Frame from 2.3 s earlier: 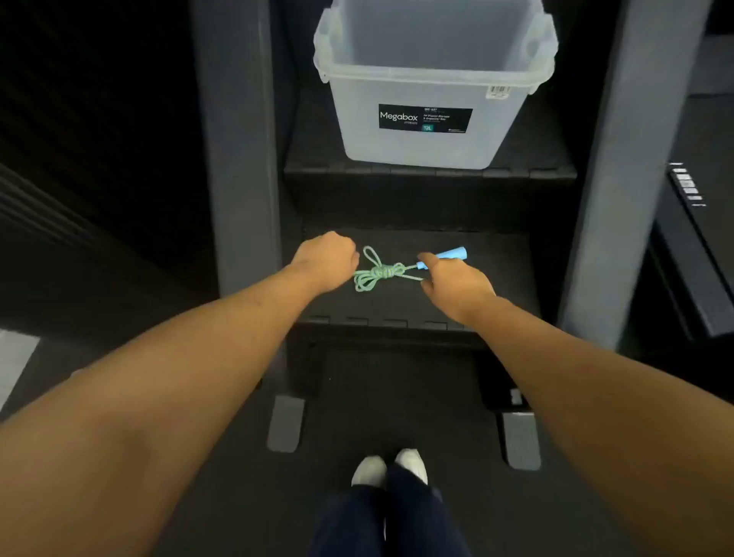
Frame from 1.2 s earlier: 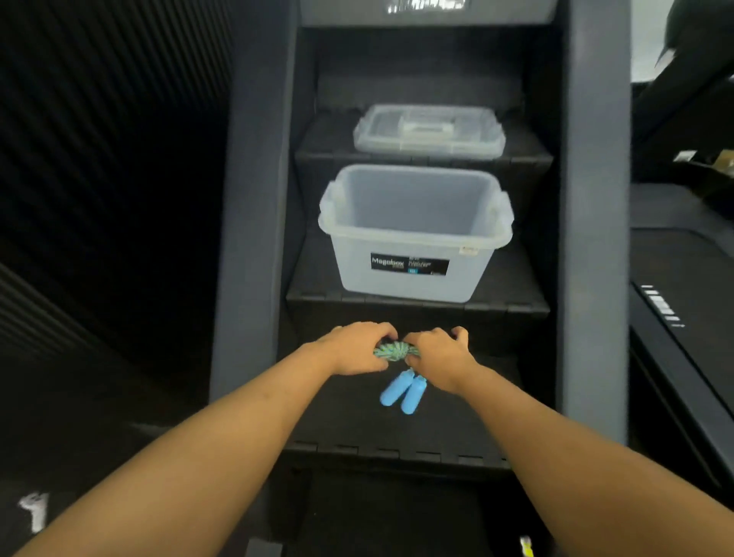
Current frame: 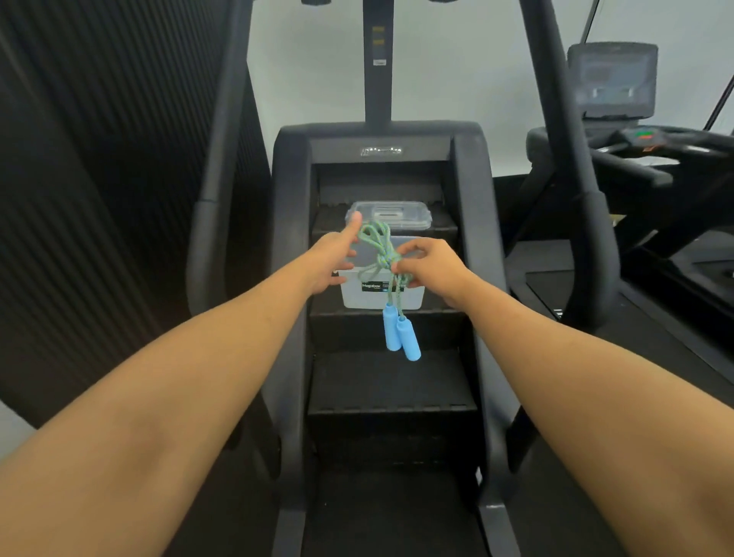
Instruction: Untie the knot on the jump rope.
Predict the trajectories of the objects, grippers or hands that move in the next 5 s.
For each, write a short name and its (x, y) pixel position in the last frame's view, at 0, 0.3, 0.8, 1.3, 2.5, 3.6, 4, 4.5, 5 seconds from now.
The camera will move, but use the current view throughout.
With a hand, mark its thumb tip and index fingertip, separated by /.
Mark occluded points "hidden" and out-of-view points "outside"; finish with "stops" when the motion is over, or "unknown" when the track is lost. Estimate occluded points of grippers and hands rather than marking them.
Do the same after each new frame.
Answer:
green jump rope with blue handles: (389, 270) (404, 267) (411, 278) (394, 278) (391, 281) (401, 288) (391, 278) (383, 273) (390, 280)
left hand: (360, 214)/(366, 243) (388, 266)/(391, 267) (399, 272)/(405, 274) (391, 261)/(390, 260) (398, 252)/(404, 259) (409, 265)/(411, 260) (411, 247)/(413, 253) (394, 253)/(416, 241) (407, 236)/(428, 240)
right hand: (393, 269)/(396, 258) (409, 267)/(416, 256) (406, 274)/(416, 266) (396, 269)/(400, 257) (395, 269)/(398, 262) (422, 258)/(429, 246) (444, 255)/(441, 255) (438, 247)/(457, 241) (387, 267)/(387, 265)

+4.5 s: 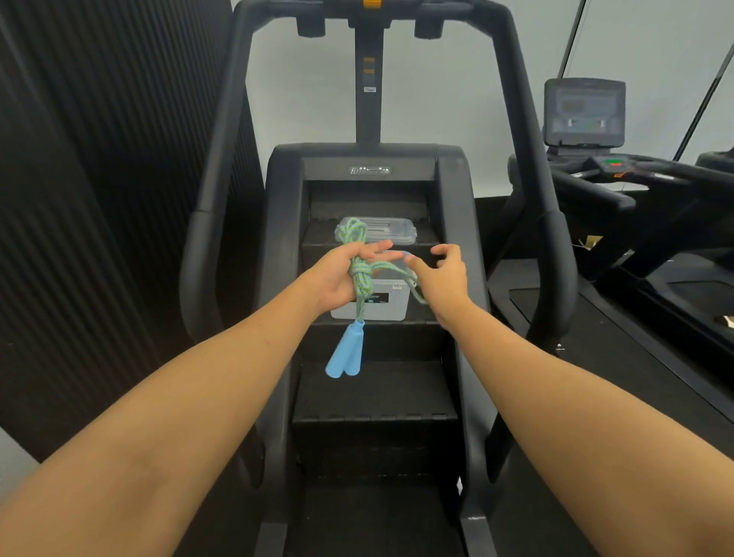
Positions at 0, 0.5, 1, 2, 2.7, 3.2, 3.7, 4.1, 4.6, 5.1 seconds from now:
green jump rope with blue handles: (361, 279) (367, 286) (377, 276) (378, 279) (408, 297) (413, 292) (417, 285) (412, 319) (406, 321) (416, 312)
left hand: (371, 261)/(392, 251) (383, 246)/(402, 250) (383, 262)/(391, 266) (389, 263)/(406, 269) (416, 285)/(422, 288) (397, 296)/(412, 296) (396, 284)/(408, 279) (404, 320)/(413, 323) (402, 324)/(411, 331) (408, 299)/(415, 306)
right hand: (412, 257)/(429, 252) (365, 273)/(365, 272) (394, 260)/(385, 263) (400, 265)/(397, 268) (421, 279)/(409, 280) (439, 233)/(430, 238) (455, 248)/(454, 263) (453, 188)/(437, 191) (437, 229)/(434, 234) (398, 264)/(390, 286)

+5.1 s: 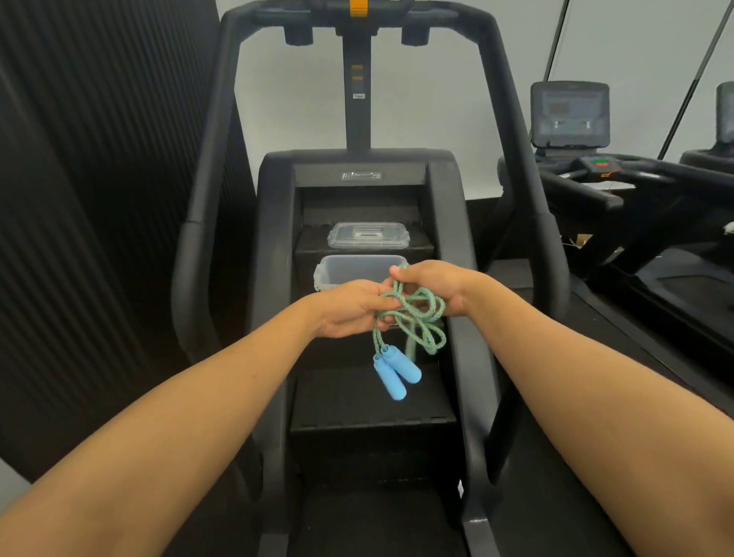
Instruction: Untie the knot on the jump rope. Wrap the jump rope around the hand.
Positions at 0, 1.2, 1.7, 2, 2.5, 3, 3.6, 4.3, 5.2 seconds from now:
green jump rope with blue handles: (411, 318) (407, 322) (398, 316) (395, 323) (393, 314) (395, 332) (410, 353) (403, 375) outside
left hand: (403, 305)/(410, 312) (401, 316)/(411, 325) (393, 305)/(415, 302) (400, 283)/(405, 303) (398, 279)/(397, 299) (403, 266)/(410, 284) (392, 260)/(399, 273) (399, 288)/(413, 319) (308, 358)/(307, 354)
right hand: (391, 270)/(384, 292) (407, 266)/(410, 273) (417, 248)/(410, 259) (371, 271)/(371, 303) (390, 249)/(376, 280) (398, 229)/(381, 260) (402, 226)/(375, 279) (383, 279)/(381, 293) (482, 352)/(480, 346)

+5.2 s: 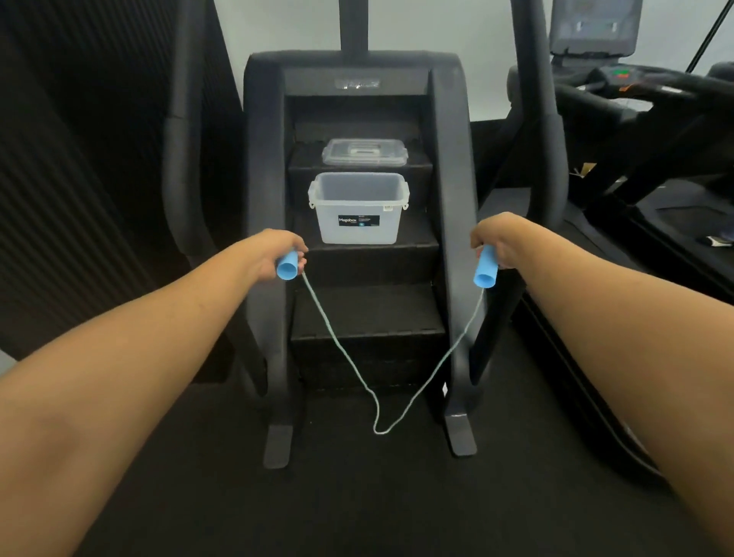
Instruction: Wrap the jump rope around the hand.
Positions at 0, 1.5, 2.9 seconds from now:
green jump rope with blue handles: (380, 432) (377, 475) (372, 361)
left hand: (305, 254)/(303, 251) (325, 271)/(332, 274) (382, 231)/(373, 261)
right hand: (473, 248)/(471, 241) (440, 294)/(424, 288) (381, 267)/(377, 275)

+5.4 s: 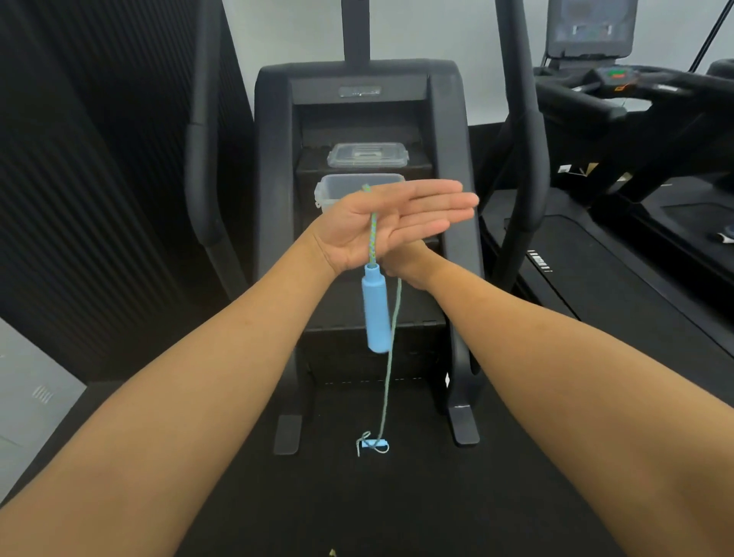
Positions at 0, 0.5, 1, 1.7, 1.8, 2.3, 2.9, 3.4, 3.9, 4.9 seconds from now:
green jump rope with blue handles: (395, 316) (390, 307) (388, 303) (353, 274) (353, 272) (355, 246) (350, 281) (359, 286) (383, 271) (348, 272)
left hand: (419, 196)/(455, 199) (380, 180)/(420, 194) (367, 224)/(398, 226) (371, 207)/(422, 261) (394, 223)/(430, 247) (389, 198)/(397, 157) (381, 259)/(398, 232) (384, 231)/(428, 254) (432, 270)/(466, 251) (377, 230)/(392, 207)

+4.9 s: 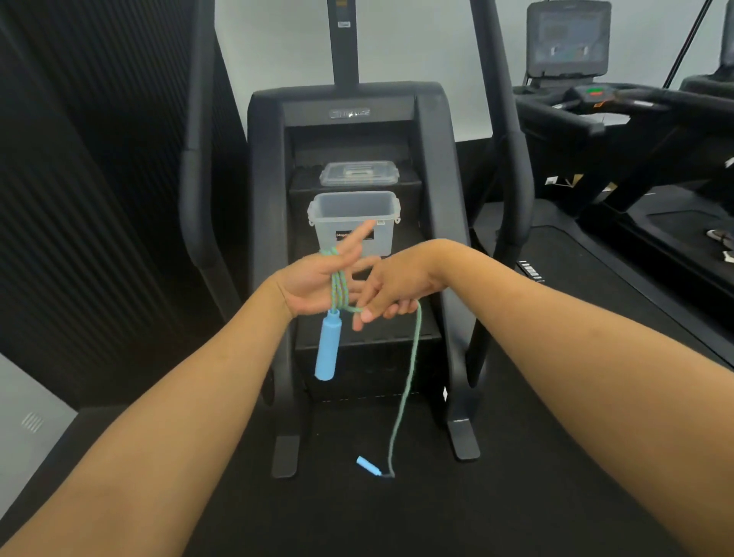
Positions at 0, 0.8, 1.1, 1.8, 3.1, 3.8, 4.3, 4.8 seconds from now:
green jump rope with blue handles: (341, 293) (355, 272) (354, 242) (363, 294) (357, 304) (368, 296) (350, 242) (344, 297)
left hand: (368, 252)/(382, 228) (390, 226)/(428, 242) (369, 198)/(385, 190) (369, 228)/(407, 256) (363, 234)/(427, 288) (396, 252)/(441, 286) (371, 228)/(385, 204) (369, 261)/(388, 296)
right hand: (363, 316)/(360, 326) (379, 247)/(364, 257) (368, 256)/(365, 266) (370, 239)/(392, 253) (378, 253)/(393, 263) (383, 231)/(389, 243) (373, 280)/(366, 290) (371, 262)/(386, 277)

